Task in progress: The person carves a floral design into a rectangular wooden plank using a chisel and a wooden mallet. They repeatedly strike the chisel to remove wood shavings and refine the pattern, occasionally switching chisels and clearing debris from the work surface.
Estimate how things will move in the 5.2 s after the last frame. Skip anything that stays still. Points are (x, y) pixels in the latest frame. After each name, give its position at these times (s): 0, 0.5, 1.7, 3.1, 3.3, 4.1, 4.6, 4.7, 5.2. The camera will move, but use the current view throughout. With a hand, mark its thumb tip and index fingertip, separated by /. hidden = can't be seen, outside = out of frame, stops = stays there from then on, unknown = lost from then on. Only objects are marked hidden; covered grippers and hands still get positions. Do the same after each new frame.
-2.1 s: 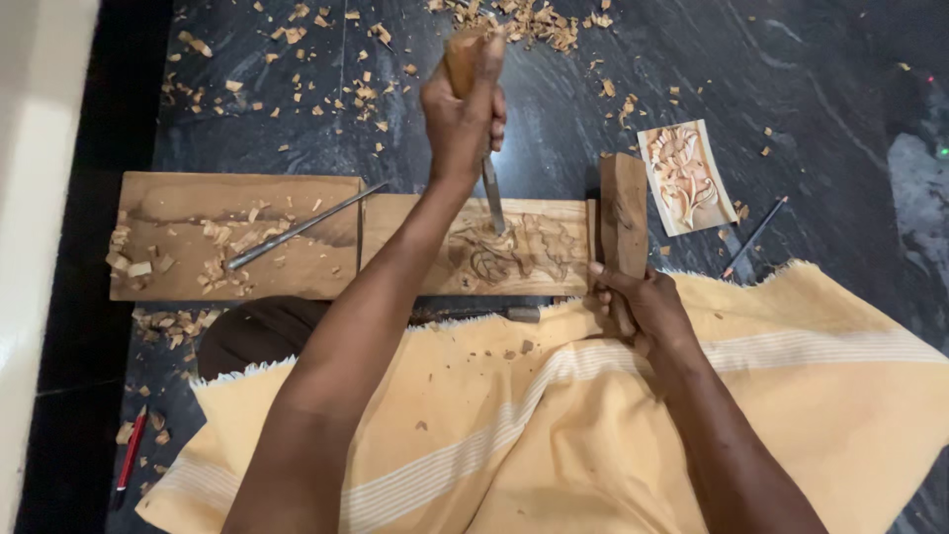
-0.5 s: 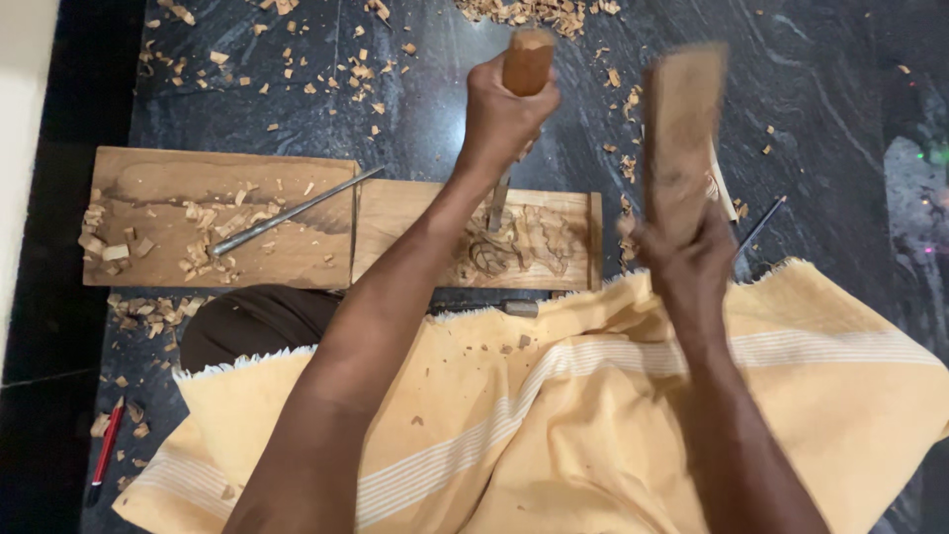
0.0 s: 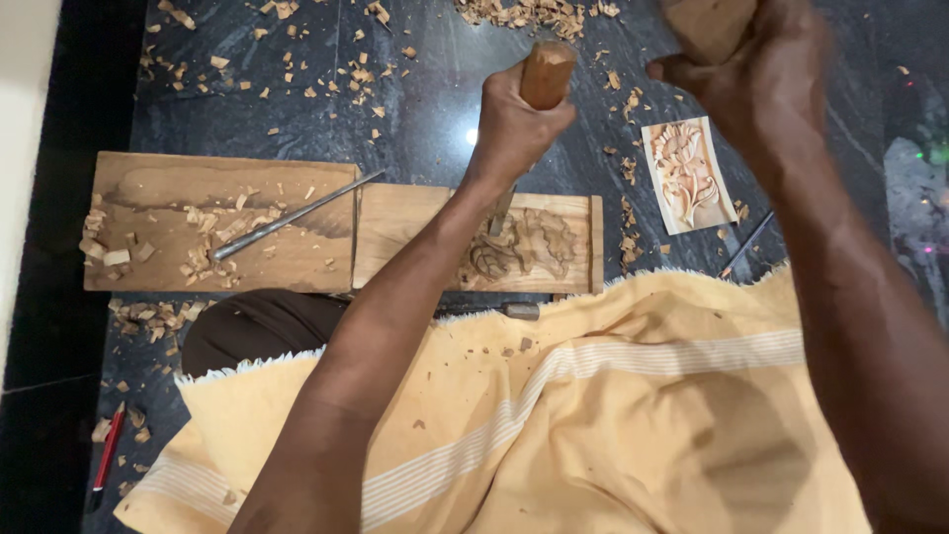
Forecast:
wooden-handled chisel: (525, 133) (530, 136) (476, 127) (508, 127) (508, 129) (443, 72) (450, 101) (444, 89) (487, 112)
wooden block mallet: (715, 27) (713, 42) (737, 174) (693, 43) (684, 18) (648, 209) (608, 209) (607, 209) (595, 208)
left hand: (566, 103)/(560, 100) (575, 114)/(569, 104) (505, 54)/(492, 80) (540, 89)/(533, 87) (542, 90)/(536, 84) (463, 7)/outside (489, 34)/(463, 18) (476, 24)/(454, 8) (554, 63)/(525, 41)
right hand: (656, 59)/outside (660, 99)/(714, 15) (674, 227)/(714, 205) unknown

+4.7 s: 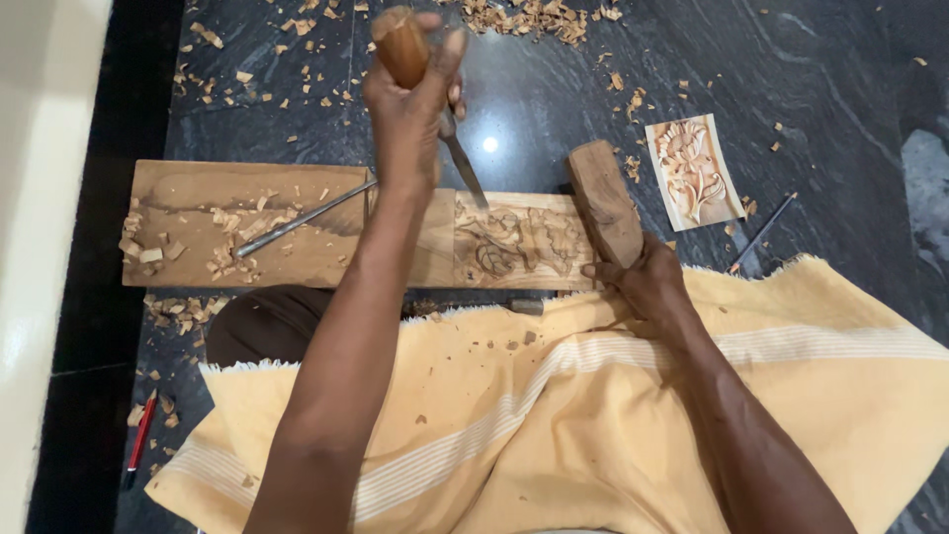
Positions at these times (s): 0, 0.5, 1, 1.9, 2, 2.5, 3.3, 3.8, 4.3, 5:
wooden-handled chisel: (436, 107) (477, 127) (341, 132) (412, 140) (405, 137) (344, 148) (364, 206) (410, 193) (474, 166) (472, 170)
wooden block mallet: (609, 218) (597, 218) (605, 220) (625, 205) (626, 205) (625, 209) (670, 252) (659, 249) (625, 242) (628, 244)
left hand: (463, 44)/(444, 31) (538, 78)/(512, 58) (325, 57)/(334, 63) (421, 79)/(419, 84) (401, 70)/(400, 73) (334, 71)/(317, 67) (324, 123)/(344, 139) (429, 145)/(415, 134) (487, 85)/(493, 104) (493, 87)/(496, 103)
right hand: (588, 268)/(613, 239) (581, 269)/(603, 238) (588, 270)/(608, 243) (598, 245)/(610, 242) (597, 246)/(609, 240) (592, 250)/(608, 234) (635, 276)/(638, 280) (622, 274)/(630, 277) (590, 285)/(612, 271) (592, 288)/(612, 279)

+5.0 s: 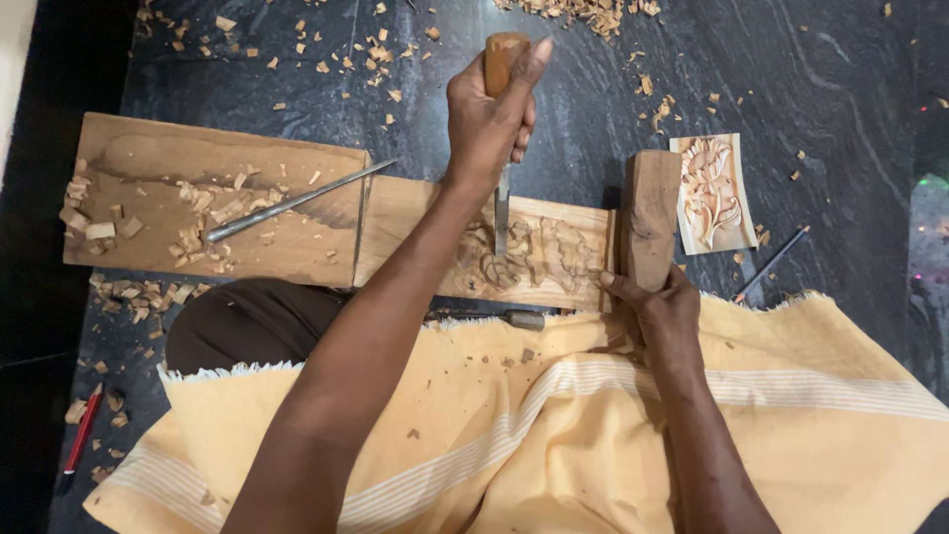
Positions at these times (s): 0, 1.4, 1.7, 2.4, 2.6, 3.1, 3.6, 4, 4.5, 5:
wooden-handled chisel: (504, 141) (524, 145) (518, 141) (453, 146) (443, 131) (453, 136) (453, 147) (454, 157) (425, 178) (416, 189)
wooden block mallet: (648, 237) (633, 32) (755, 25) (630, 212) stops
left hand: (544, 51)/(539, 70) (562, 98)/(558, 89) (562, 80)/(551, 71) (455, 49)/(460, 76) (420, 36)/(444, 53) (470, 47)/(465, 70) (456, 46)/(465, 82) (454, 56)/(465, 98) (417, 97)/(429, 114) (402, 112)/(406, 128)
right hand: (606, 278)/(625, 271) outside (692, 66)/outside (601, 262)/(629, 235) (601, 266)/(632, 235) (601, 269)/(629, 240) (601, 267)/(629, 240) (600, 267)/(631, 238) stops

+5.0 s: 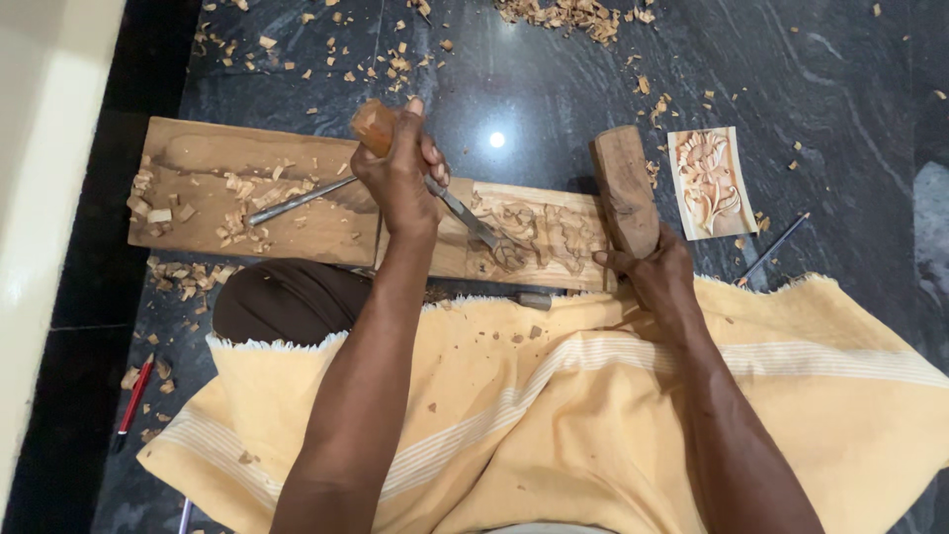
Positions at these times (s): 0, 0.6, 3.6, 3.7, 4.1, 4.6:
wooden-handled chisel: (424, 175) (443, 167) (443, 168) (442, 168) (447, 170) (470, 175)
wooden block mallet: (627, 206) (634, 191) (489, 2) (479, 10) (422, 55) (472, 26)
left hand: (413, 104)/(416, 119) (444, 119)/(436, 105) (447, 122)/(435, 111) (446, 121)/(433, 110) (456, 125)/(441, 112) (494, 133)/(479, 123)
right hand: (601, 256)/(629, 225) (609, 245)/(641, 214) outside (497, 1)/outside (515, 20)/(530, 4) (560, 27)/outside

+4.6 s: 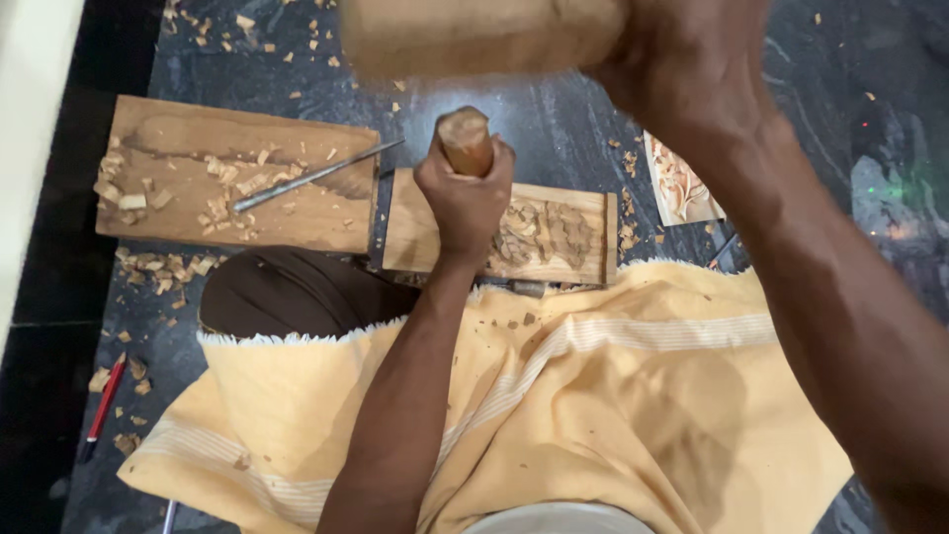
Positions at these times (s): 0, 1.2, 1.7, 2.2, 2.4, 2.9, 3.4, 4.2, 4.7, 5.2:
wooden-handled chisel: (474, 178) (476, 158) (491, 154) (503, 154) (511, 166) (404, 106) (390, 126) (526, 114) (518, 112) (535, 126)
wooden block mallet: (497, 33) (764, 48) (678, 52) (612, 56) (590, 57) (649, 192) (640, 189) (721, 201) (702, 207) (702, 209)
left hand: (499, 138)/(485, 128) (490, 111)/(481, 94) (514, 109)/(511, 96) (534, 116)/(526, 102) (546, 124)/(537, 101) (398, 51)/(386, 24) (376, 42)/(360, 39) (574, 59)/(556, 43) (557, 38)/(542, 49) (584, 58)/(567, 75)
right hand: (577, 38)/(591, 10) (670, 49)/(735, 2) unknown

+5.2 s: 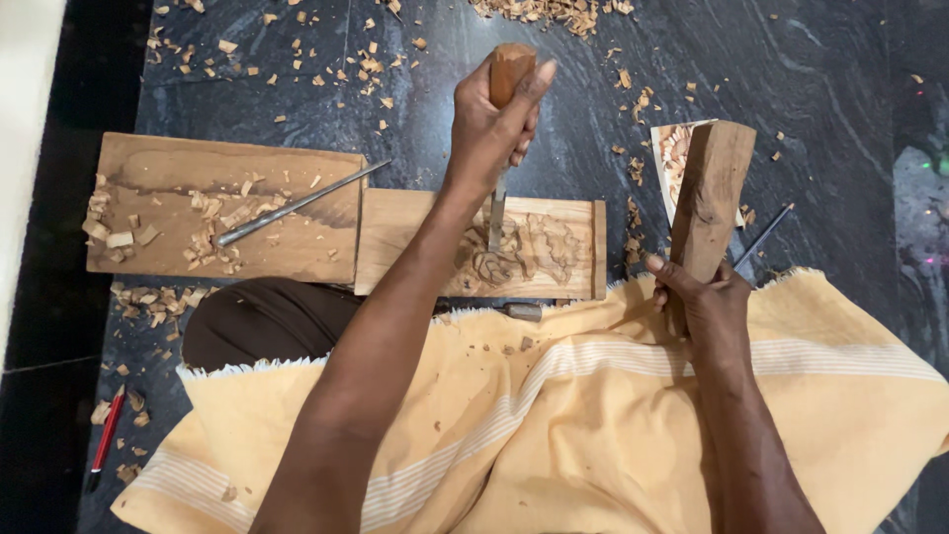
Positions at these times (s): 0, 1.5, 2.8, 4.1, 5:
wooden-handled chisel: (504, 144) (538, 147) (537, 157) (491, 158) (493, 168)
wooden block mallet: (709, 220) (794, 109) (722, 56) hidden (563, 53)
left hand: (550, 68)/(539, 84) (593, 116)/(587, 79) (587, 125)/(589, 94) (522, 109)/(514, 86) (522, 114)/(513, 92)
right hand: (654, 261)/(672, 264) (700, 173)/(762, 135) (659, 103)/(708, 34) (632, 48)/(641, 15) (634, 71)/(649, 29)

